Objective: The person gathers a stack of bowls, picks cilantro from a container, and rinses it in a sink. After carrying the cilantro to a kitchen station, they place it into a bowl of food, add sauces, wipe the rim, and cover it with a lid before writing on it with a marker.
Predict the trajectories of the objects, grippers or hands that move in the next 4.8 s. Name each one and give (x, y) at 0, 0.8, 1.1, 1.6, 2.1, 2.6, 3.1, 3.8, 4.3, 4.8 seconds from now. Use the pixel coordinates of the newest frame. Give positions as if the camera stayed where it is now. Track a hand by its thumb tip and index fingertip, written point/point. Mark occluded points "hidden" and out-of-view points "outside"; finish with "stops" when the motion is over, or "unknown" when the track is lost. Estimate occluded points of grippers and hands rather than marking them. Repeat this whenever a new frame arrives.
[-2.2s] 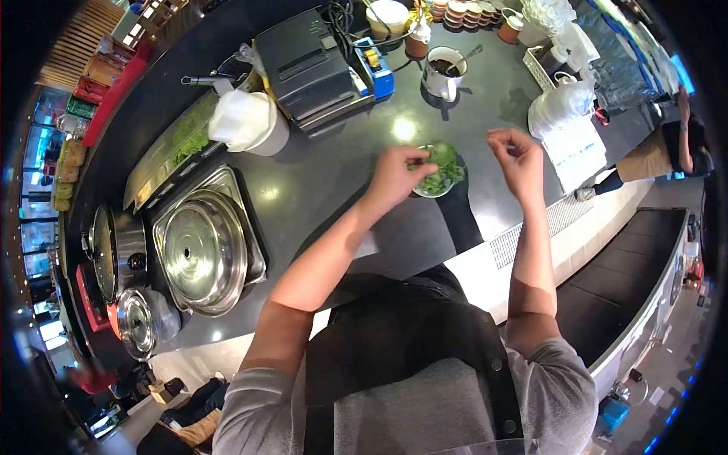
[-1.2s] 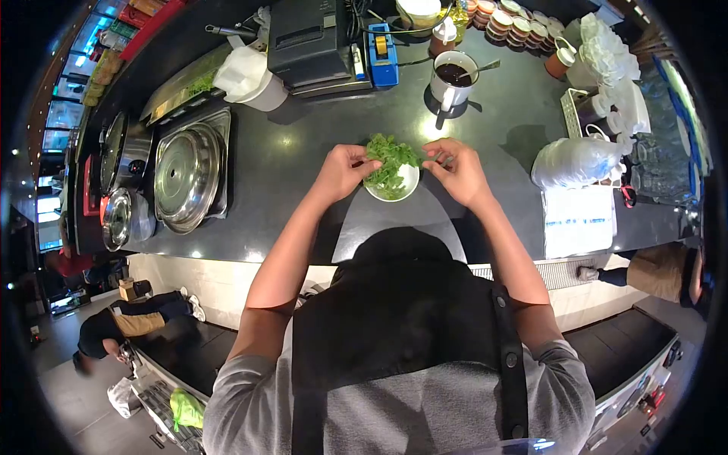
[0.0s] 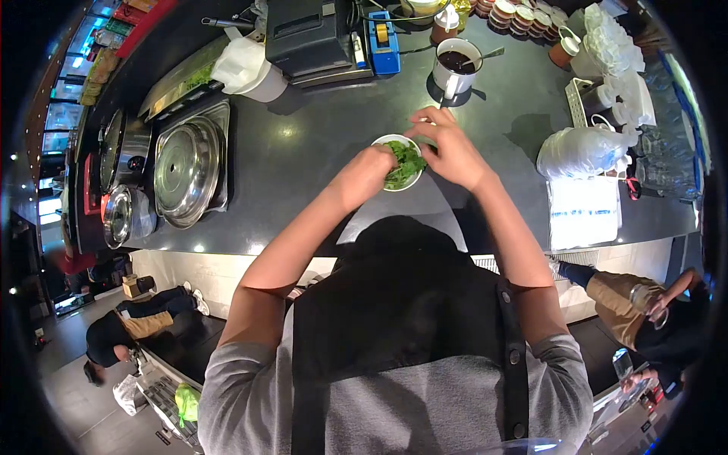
small white bowl: (396, 163) (396, 163) (395, 163) (397, 166) (520, 250) (588, 379) (597, 398) (570, 451) outside outside
bunch of cilantro: (402, 164) (395, 162) (396, 164) (398, 162) (524, 250) (590, 382) (598, 399) (572, 452) outside outside
left hand: (381, 168)/(389, 165) (384, 171)/(379, 164) (379, 185)/(379, 132) (395, 179)/(396, 116) (525, 249)/(545, 216) (599, 379)/(601, 376) (608, 396)/(606, 393) (571, 448)/outside outside outside
right hand: (426, 148)/(412, 138) (414, 159)/(412, 143) (419, 168)/(429, 145) (416, 174)/(422, 166) (533, 264)/(538, 255) (584, 391)/(589, 385) (591, 405)/(592, 401) (567, 453)/(566, 453) outside outside

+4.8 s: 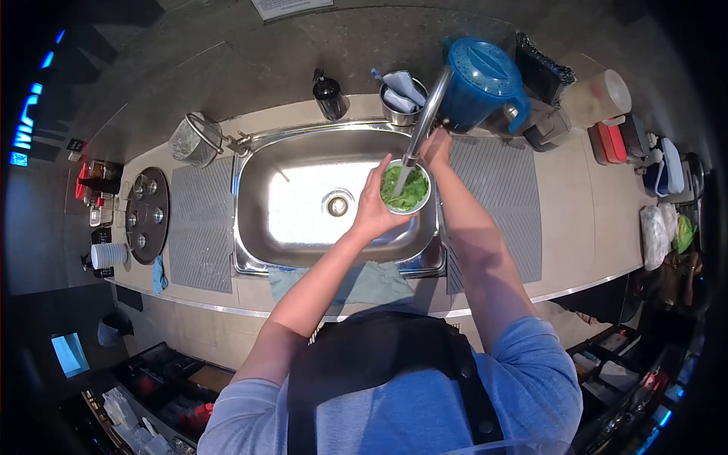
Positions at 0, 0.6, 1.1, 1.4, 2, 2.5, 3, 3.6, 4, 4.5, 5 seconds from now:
small white bowl: (404, 188) (390, 206) (384, 206) (327, 237) (168, 308) (86, 262) (96, 254) (110, 242) (101, 250) (95, 305) (87, 323)
bunch of cilantro: (404, 188) (391, 206) (383, 207) (325, 240) (165, 311) (86, 264) (95, 255) (108, 243) (99, 251) (93, 306) (86, 324)
stack of white bowls: (109, 255) (109, 255) (109, 255) (109, 255) (109, 255) (109, 255) (109, 255) (110, 255) (103, 261) (98, 316) (88, 332)
left hand: (415, 213)/(390, 155) (401, 227)/(376, 175) (397, 229)/(363, 180) (341, 258)/(290, 219) (175, 341)/(139, 332) (123, 336)/(104, 335) (106, 290)/(96, 283) (116, 261)/(108, 246) (111, 270)/(102, 254) (102, 321)/(96, 312) (92, 332)/(88, 329)
right hand: (418, 137)/(431, 136) (418, 133)/(430, 138) (423, 131)/(422, 134) (353, 190)/(350, 184) (162, 302)/(164, 303) (83, 258)/(87, 258) (90, 247)/(93, 246) (102, 241)/(108, 241) (93, 249)/(99, 250) (90, 304)/(96, 304) (81, 321)/(85, 323)

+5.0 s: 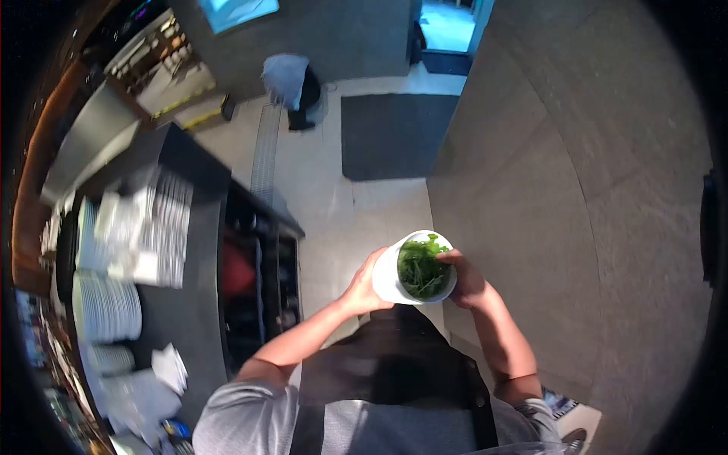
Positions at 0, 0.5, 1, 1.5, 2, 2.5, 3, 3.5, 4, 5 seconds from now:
small white bowl: (424, 267) (359, 54) (410, 4) outside (534, 12) (573, 42) (577, 51) (581, 58) stops
bunch of cilantro: (423, 267) (358, 52) (410, 4) outside (533, 11) (573, 42) (577, 50) (581, 58) stops
stack of white bowls: (391, 274) (346, 78) (396, 16) (460, 7) (523, 20) (563, 51) (569, 52) (573, 53) (576, 56) (582, 60)
left hand: (398, 301)/(391, 248) (363, 88)/(350, 67) (398, 35)/(399, 21) (459, 20)/(463, 12) (520, 30)/(526, 25) (559, 58)/(566, 55) (572, 57)/(575, 54) (579, 58)/(578, 55) (582, 71)/(583, 66) (446, 28)/(445, 28)
right hand: (439, 253)/(420, 256) (370, 51)/(360, 64) (418, 2)/(410, 7) (478, 1)/(471, 3) (537, 18)/(532, 20) (575, 50)/(572, 53) (589, 66)/(586, 72) (599, 66)/(598, 76) (585, 77)/(591, 89) (550, 69)/(554, 71)

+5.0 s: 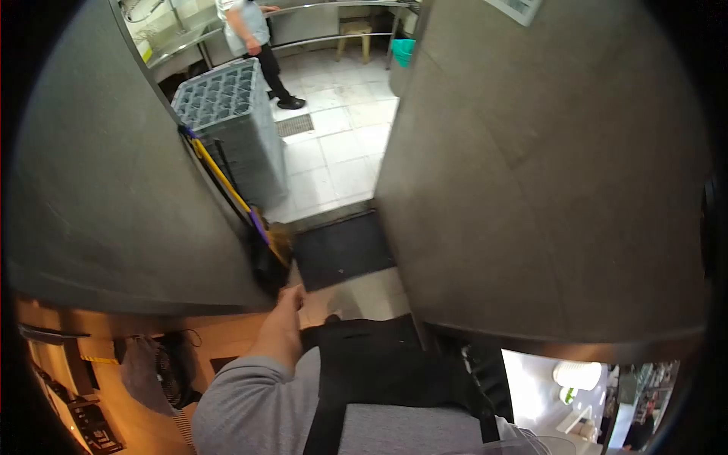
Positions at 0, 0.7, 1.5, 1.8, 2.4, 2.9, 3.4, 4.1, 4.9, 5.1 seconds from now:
left hand: (301, 284)/(298, 291) (259, 206)/(256, 212) (350, 34)/(352, 24) (377, 32)/(377, 29) (421, 41)/(421, 42) (474, 72)/(473, 73) (536, 111)/(538, 115) (593, 192)/(592, 195) (610, 289)/(609, 295) (620, 333)/(619, 340)
right hand: (496, 407)/(500, 419) (372, 171)/(377, 171) (406, 111)/(409, 117) (455, 95)/(454, 100) (500, 113)/(495, 112) (449, 108)/(444, 111) (531, 126)/(530, 129) (516, 156)/(512, 151) (619, 329)/(612, 332) (607, 355)/(591, 351)

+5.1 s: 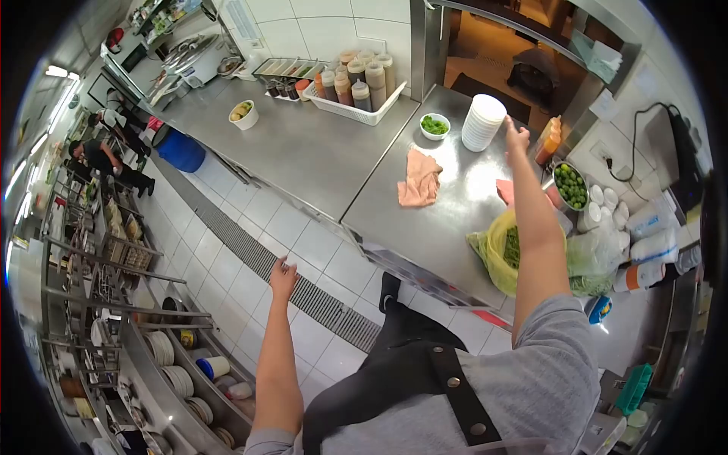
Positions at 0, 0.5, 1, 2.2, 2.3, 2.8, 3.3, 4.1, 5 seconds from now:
small white bowl: (435, 126) (435, 126) (430, 129) (293, 102) stops
bunch of cilantro: (435, 125) (435, 125) (433, 128) (294, 102) stops
stack of white bowls: (482, 123) (481, 122) (458, 132) (394, 133) (396, 138) (395, 140) (311, 151) (209, 107) (228, 75)
left hand: (298, 269)/(290, 260) (415, 159)/(407, 125) (426, 141)/(432, 110) (298, 108)/(280, 93) (304, 107)/(279, 91) (389, 161)/(386, 134) (303, 169)/(304, 143) (212, 121)/(201, 111) (221, 86)/(221, 75)
right hand: (504, 117)/(519, 127) (495, 117)/(487, 119) (473, 124)/(470, 126) (405, 124)/(408, 131) (408, 130)/(410, 134) (404, 132)/(404, 135) (316, 140)/(321, 144) (209, 103)/(215, 107) (233, 72)/(238, 76)

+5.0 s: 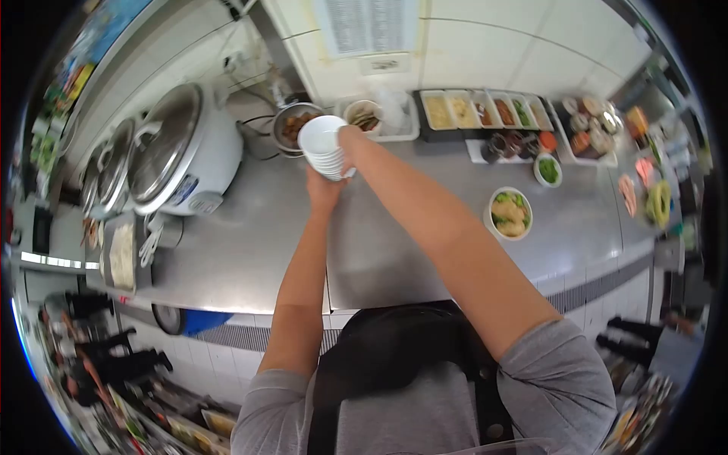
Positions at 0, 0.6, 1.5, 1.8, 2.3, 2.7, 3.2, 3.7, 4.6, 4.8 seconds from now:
paper bowl of food with broccoli: (508, 214) (508, 214) (555, 206) (593, 209) stops
squeeze bottle of brown sauce: (595, 128) (595, 128) (595, 128) (595, 128) (593, 148) (640, 166) (621, 173) (621, 186) (605, 146) (603, 131)
left hand: (351, 178)/(321, 155) (409, 217)/(392, 195) (544, 224)/(540, 198) (589, 189)/(587, 172) (604, 159)/(602, 142) (657, 186)/(653, 166) (601, 236)/(592, 236) (599, 222)/(591, 220) (593, 212)/(591, 211) (595, 205)/(592, 206)
right hand: (330, 138)/(332, 141) (438, 243)/(416, 242) (516, 363)/(516, 366) (568, 312)/(568, 310) (647, 213)/(645, 208) (645, 184)/(650, 160) (627, 187)/(623, 183) (631, 194)/(626, 185) (619, 153)/(622, 138) (630, 165)/(631, 159)

